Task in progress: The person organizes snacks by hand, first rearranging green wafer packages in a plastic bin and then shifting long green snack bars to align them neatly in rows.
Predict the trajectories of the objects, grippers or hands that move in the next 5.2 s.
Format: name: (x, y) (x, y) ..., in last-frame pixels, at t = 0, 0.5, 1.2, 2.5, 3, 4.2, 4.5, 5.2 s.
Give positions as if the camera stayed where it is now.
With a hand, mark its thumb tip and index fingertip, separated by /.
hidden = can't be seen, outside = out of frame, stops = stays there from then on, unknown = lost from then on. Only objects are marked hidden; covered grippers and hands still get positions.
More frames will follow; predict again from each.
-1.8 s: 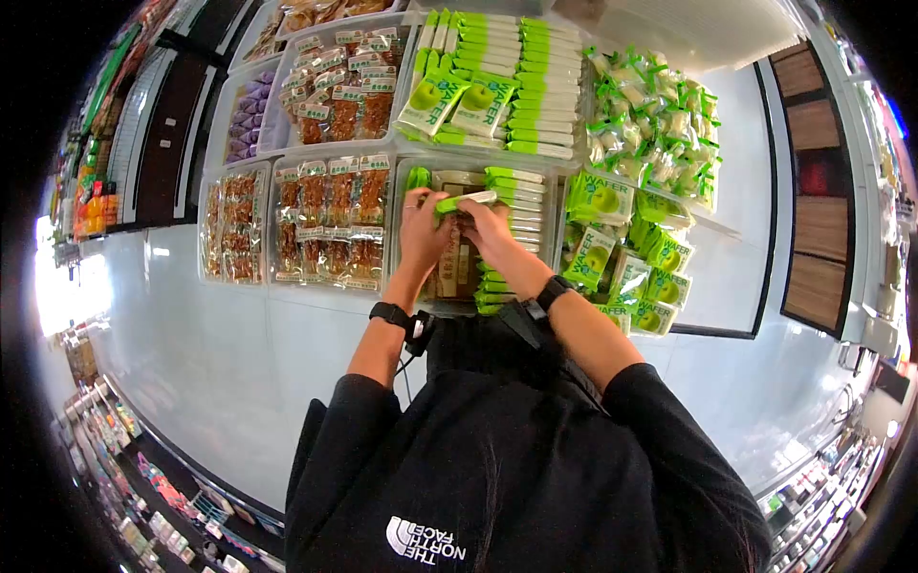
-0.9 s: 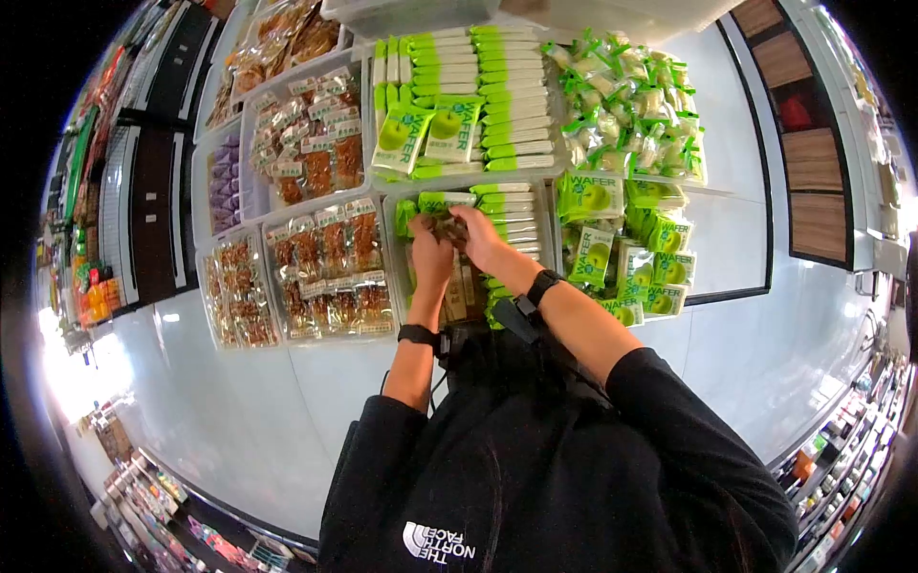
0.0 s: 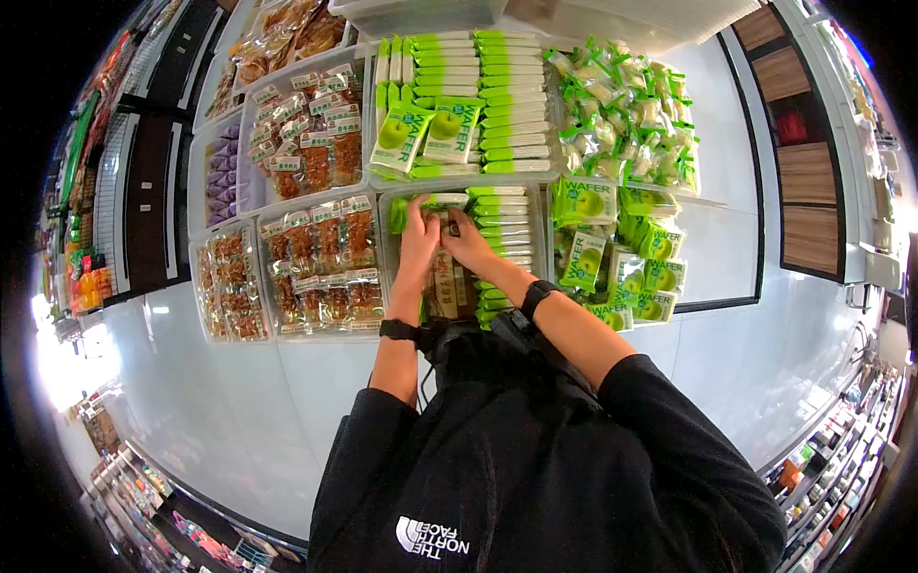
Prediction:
green and white wafer pack: (582, 262) (582, 262) (582, 262) (586, 260) (569, 274) (437, 208) stops
left hand: (441, 212)/(425, 185) (429, 223)/(417, 192) (450, 226)/(441, 203) (580, 272)/(561, 281) (555, 281)/(543, 268) (424, 227)/(411, 208) (425, 229)/(413, 214) (463, 223)/(465, 214)
right hand: (439, 231)/(452, 202) (442, 239)/(449, 199) (472, 235)/(466, 219) (620, 298)/(623, 287) (595, 290)/(612, 249) (464, 213)/(461, 201) (467, 213)/(458, 193) (498, 248)/(497, 240)

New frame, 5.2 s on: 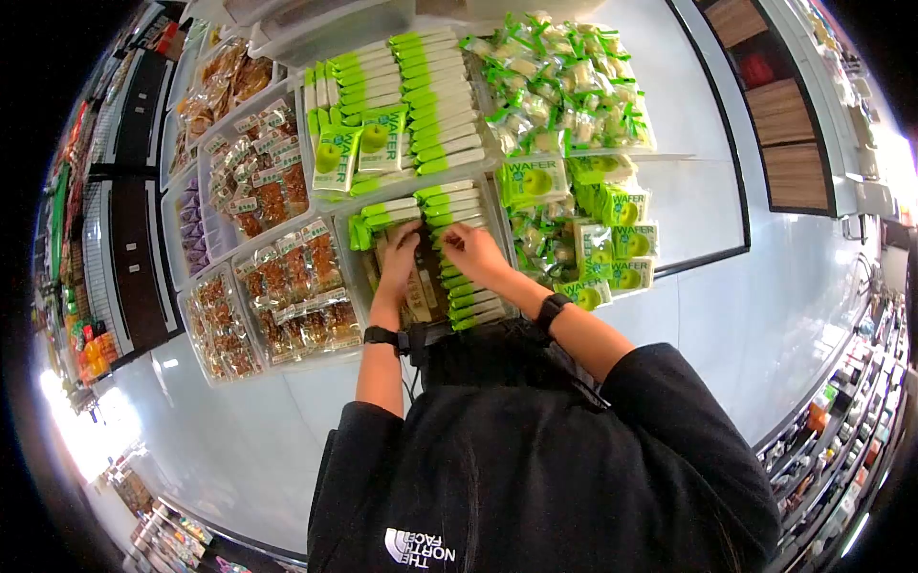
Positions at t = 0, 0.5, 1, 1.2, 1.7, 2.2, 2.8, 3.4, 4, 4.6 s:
green and white wafer pack: (584, 294) (584, 294) (584, 294) (584, 301) (588, 299) (597, 307) (581, 296) (420, 260) (387, 232) (388, 231)
left hand: (414, 229)/(416, 219) (410, 230)/(418, 224) (394, 233)/(395, 222) (376, 235)/(357, 224) (395, 222)/(367, 199) (400, 220)/(385, 197) (395, 219)/(370, 201) (405, 267)/(402, 256) (369, 246)/(356, 230) (383, 220)/(389, 235)
right hand: (450, 246)/(449, 238) (603, 254)/(603, 246) (607, 272)/(617, 262) (601, 292)/(620, 282) (595, 292)/(609, 290) (613, 308)/(610, 306) (601, 299)/(602, 287) (447, 255)/(448, 230) (420, 229)/(416, 204) (429, 237)/(432, 215)

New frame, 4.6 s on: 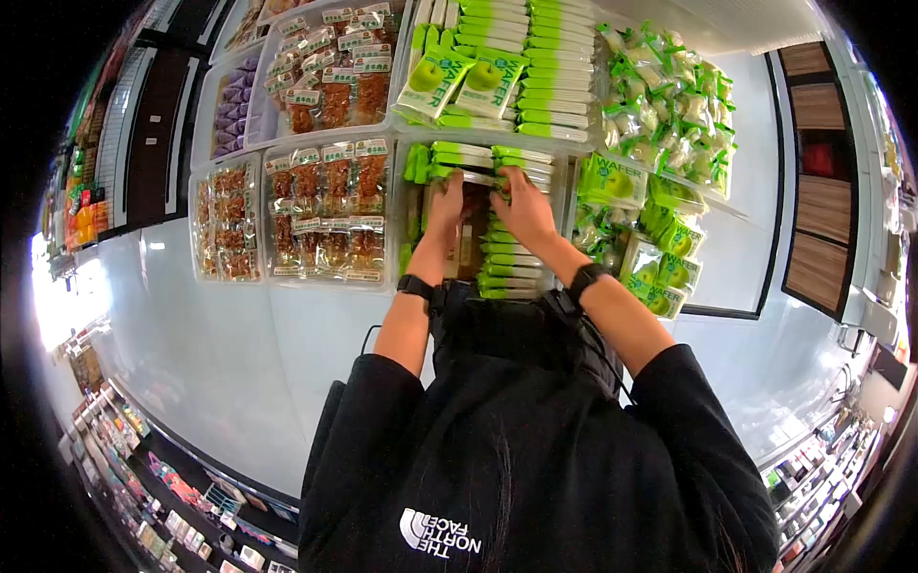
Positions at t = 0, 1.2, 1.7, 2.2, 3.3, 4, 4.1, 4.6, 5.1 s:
green and white wafer pack: (680, 239) (680, 239) (680, 239) (680, 239) (674, 226) (515, 285) (490, 287) (465, 217) (464, 184)
left hand: (456, 162)/(449, 179) (452, 163)/(466, 180) (468, 169)/(476, 187) (478, 170)/(480, 182) (442, 299)/(444, 290) (472, 307)/(466, 279) (454, 304)/(452, 278) (429, 227)/(428, 208) (436, 185)/(431, 165)
right hand: (497, 197)/(507, 176) (646, 294)/(649, 284) (662, 302)/(665, 294) (697, 291)/(700, 284) (696, 253)/(691, 249) (524, 318)/(527, 289) (496, 319)/(503, 290) (486, 224)/(489, 207) (490, 190)/(497, 174)

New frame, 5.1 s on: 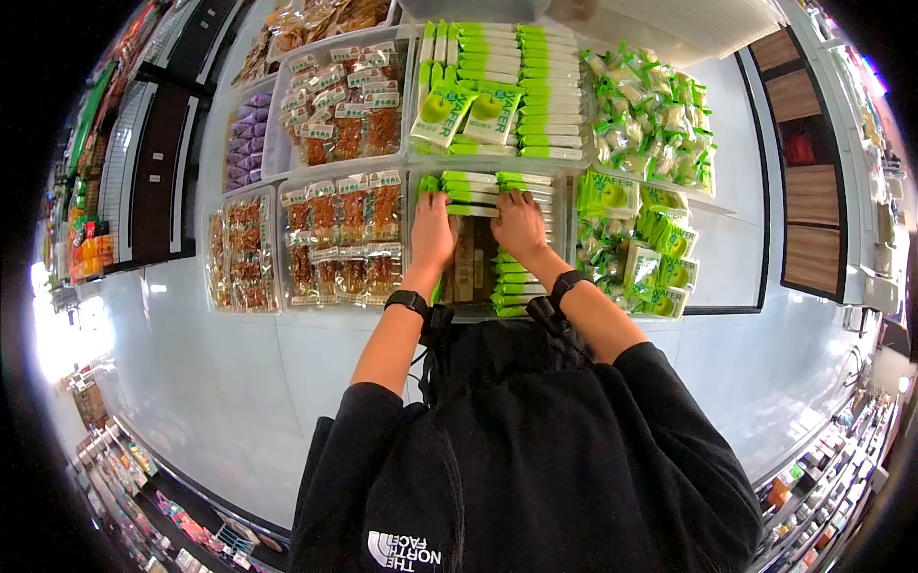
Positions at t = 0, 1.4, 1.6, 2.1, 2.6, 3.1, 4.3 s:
green and white wafer pack: (608, 195) (608, 195) (601, 192) (594, 200) (528, 237) (464, 235) (473, 219)
left hand: (447, 212)/(442, 194) (460, 214)/(488, 192) (501, 230)/(503, 202) (548, 237)/(540, 213) (517, 244)/(509, 211) (451, 236)/(446, 222) (466, 220)/(452, 184)
right hand: (497, 214)/(503, 198) (630, 199)/(647, 201) (614, 196)/(635, 203) (620, 218)/(624, 222) (558, 243)/(563, 246) (481, 241)/(485, 221) (495, 225)/(501, 198)

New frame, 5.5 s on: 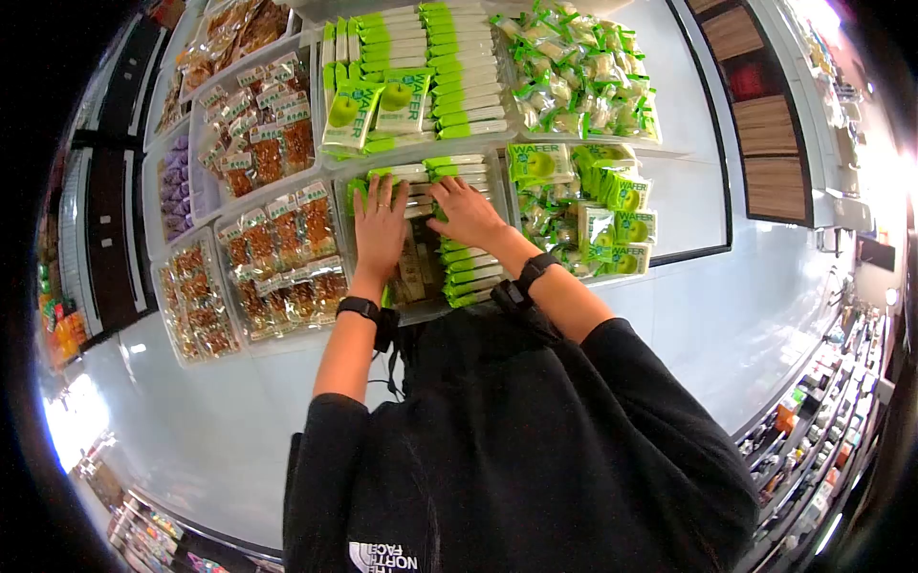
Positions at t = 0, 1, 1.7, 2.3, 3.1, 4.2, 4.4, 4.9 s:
green and white wafer pack: (541, 163) (536, 161) (422, 236) (401, 228) (401, 223) (417, 224) (412, 223) (385, 246)
left hand: (401, 214)/(404, 176) (500, 216)/(490, 179) (397, 251)/(382, 240) (388, 240)/(366, 221) (386, 222)/(375, 186) (399, 219)/(400, 182) (396, 214)/(398, 179) (438, 231)/(440, 190)
right hand: (438, 211)/(438, 183) (542, 159)/(568, 144) (446, 233)/(436, 218) (431, 225)/(421, 204) (428, 218)/(420, 201) (448, 203)/(451, 177) (533, 164)/(539, 149) (531, 167)/(556, 139)

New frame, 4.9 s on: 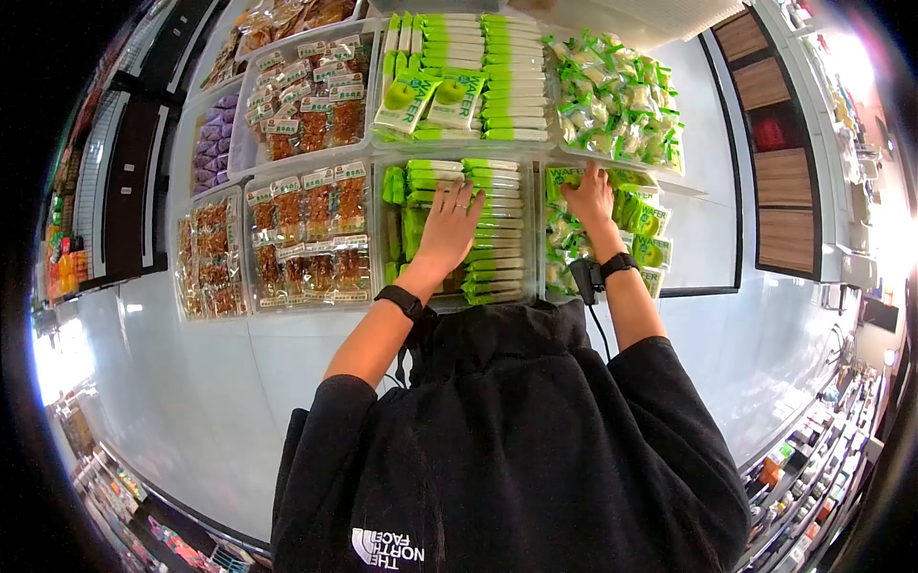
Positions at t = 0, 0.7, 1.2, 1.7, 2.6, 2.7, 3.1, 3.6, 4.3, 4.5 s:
green and white wafer pack: (420, 229) (420, 229) (420, 229) (420, 229) (445, 217) (440, 218) (422, 214) stops
bunch of green wafer packs: (569, 185) (570, 183) (572, 183) (571, 193) (471, 246) (448, 249) (427, 235) stops
left hand: (470, 229)/(479, 190) (495, 227)/(500, 201) (537, 222)/(541, 193) (514, 232)/(523, 203) (425, 210)/(428, 184) (423, 214)/(419, 186) (388, 222)/(395, 207) (412, 247)/(398, 204) (407, 240)/(409, 210) (408, 240)/(412, 210)
right hand: (565, 182)/(590, 160) (562, 187)/(595, 163) (570, 183)/(597, 162) (580, 190)/(603, 178) (491, 255)/(497, 217) (466, 255)/(469, 222) (435, 248)/(432, 216) (433, 241)/(438, 213) (436, 248)/(439, 220) (440, 248)/(445, 222)

